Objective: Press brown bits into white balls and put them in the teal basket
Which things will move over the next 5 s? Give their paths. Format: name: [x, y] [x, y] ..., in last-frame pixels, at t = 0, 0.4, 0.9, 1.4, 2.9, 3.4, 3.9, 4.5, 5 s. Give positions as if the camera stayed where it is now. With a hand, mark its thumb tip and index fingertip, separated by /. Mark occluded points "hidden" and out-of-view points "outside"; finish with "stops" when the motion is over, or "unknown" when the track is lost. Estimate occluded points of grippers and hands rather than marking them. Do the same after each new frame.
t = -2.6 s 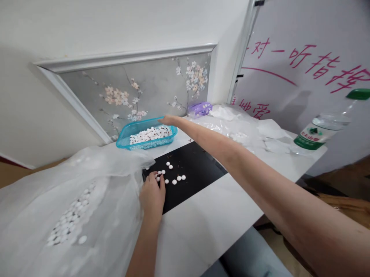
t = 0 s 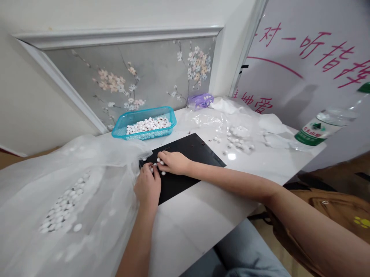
handful of white balls: [160, 162] [159, 165] [159, 161] [157, 164] [154, 171] [165, 147] hidden hidden hidden
handful of white balls: [151, 169] [149, 169] [147, 170] [146, 169] [146, 170] stops
left hand: [155, 167]/[152, 166] [152, 167]/[150, 165] [150, 168]/[147, 167] [149, 167]/[145, 166] [149, 168]/[145, 167] [147, 169]/[144, 169] stops
right hand: [157, 165]/[160, 160] [156, 168]/[160, 164] [158, 164]/[160, 161] [155, 168]/[159, 164] [154, 176]/[154, 173] [156, 142]/[158, 147] unknown

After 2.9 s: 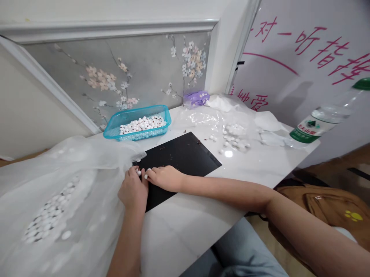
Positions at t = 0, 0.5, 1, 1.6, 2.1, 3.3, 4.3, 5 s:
handful of white balls: [148, 173] [159, 148] hidden hidden hidden hidden hidden hidden
white ball: hidden [148, 172] [148, 172] [148, 172] hidden [156, 145] [152, 130] hidden
right hand: [148, 179]/[148, 174] [149, 142]/[152, 148] unknown

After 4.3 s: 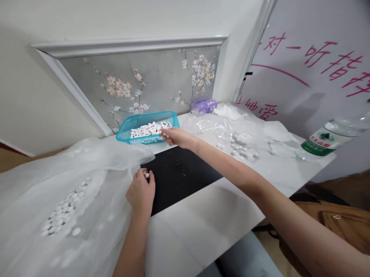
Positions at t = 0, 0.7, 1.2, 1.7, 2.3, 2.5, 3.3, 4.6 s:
handful of white balls: [147, 175] [146, 176] [137, 176] [138, 174] [144, 121] [138, 121] hidden hidden
left hand: [150, 172]/[146, 172] [150, 172]/[148, 174] [143, 170]/[141, 175] [144, 164]/[145, 161] [140, 107]/[144, 110] [136, 108]/[138, 112] [81, 189]/[89, 186] [162, 128]/[161, 125]
right hand: [161, 130]/[161, 137] [185, 148]/[185, 156] [176, 177]/[181, 179] [180, 171]/[186, 175] [179, 173]/[184, 174] [179, 173]/[182, 173] [176, 183]/[167, 168] [184, 165]/[177, 164]

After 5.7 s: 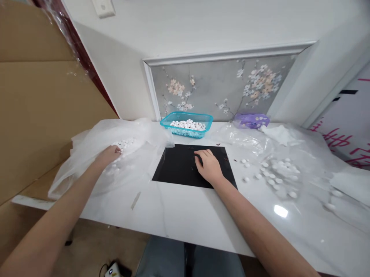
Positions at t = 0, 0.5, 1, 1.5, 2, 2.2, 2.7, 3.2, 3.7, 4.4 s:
white ball: hidden [119, 148] [154, 146] [188, 156] stops
left hand: [124, 152]/[121, 152] [121, 152]/[120, 151] [155, 149]/[152, 147] [189, 157]/[188, 158] [189, 157]/[190, 161] [189, 157]/[190, 160] [187, 155]/[188, 159] [187, 155]/[185, 161] [187, 155]/[184, 162] [187, 156]/[187, 160]
right hand: [197, 156]/[193, 154] [197, 156]/[194, 154] [197, 154]/[192, 153] [194, 151]/[191, 152] [192, 152]/[190, 154] [191, 153]/[189, 155] [188, 159]/[187, 153] stops

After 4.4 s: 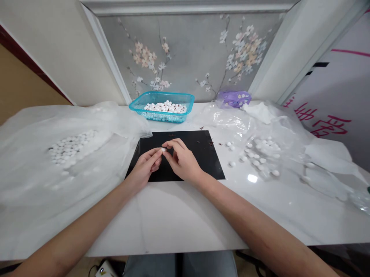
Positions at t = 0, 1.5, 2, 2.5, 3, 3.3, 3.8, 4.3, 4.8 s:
white ball: [163, 149] [163, 150] [163, 150] [160, 150] [161, 149] [162, 149] [163, 149] [153, 149] [149, 130]
left hand: [163, 150]/[165, 154] [163, 150]/[164, 157] [163, 150]/[164, 154] [158, 149]/[160, 156] [159, 149]/[162, 153] [162, 149]/[163, 155] [164, 150]/[164, 156] [153, 148]/[154, 155] [152, 126]/[153, 134]
right hand: [165, 153]/[162, 149] [164, 153]/[162, 151] [164, 154]/[166, 141] [164, 155]/[165, 144] [164, 156]/[164, 144] [164, 155]/[164, 144] [164, 155]/[164, 144] [164, 154]/[165, 144] [160, 156]/[160, 146]

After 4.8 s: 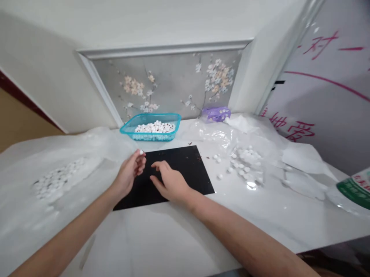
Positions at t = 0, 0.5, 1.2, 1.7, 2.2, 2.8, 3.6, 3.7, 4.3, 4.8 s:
clear zip bag: [215, 135] [215, 135] [215, 135] [215, 135] [215, 135] [219, 132] [220, 121] [222, 129] [210, 139] [188, 131]
white ball: [141, 152] [153, 114] hidden hidden hidden hidden hidden hidden hidden hidden
left hand: [143, 149]/[145, 156] [153, 114]/[147, 111] [149, 137]/[148, 135] [155, 138]/[155, 134] [197, 150]/[195, 147] [205, 144]/[207, 137] [208, 132]/[209, 127] [208, 144]/[209, 139] [200, 150]/[201, 144] [187, 140]/[189, 129]
right hand: [153, 177]/[153, 166] [150, 175]/[150, 163] [151, 174]/[151, 163] [151, 174]/[152, 161] [152, 172]/[156, 162] [152, 173]/[154, 162] [152, 172]/[153, 161] [151, 173]/[154, 166] [149, 180]/[151, 180] [234, 193]/[240, 201]

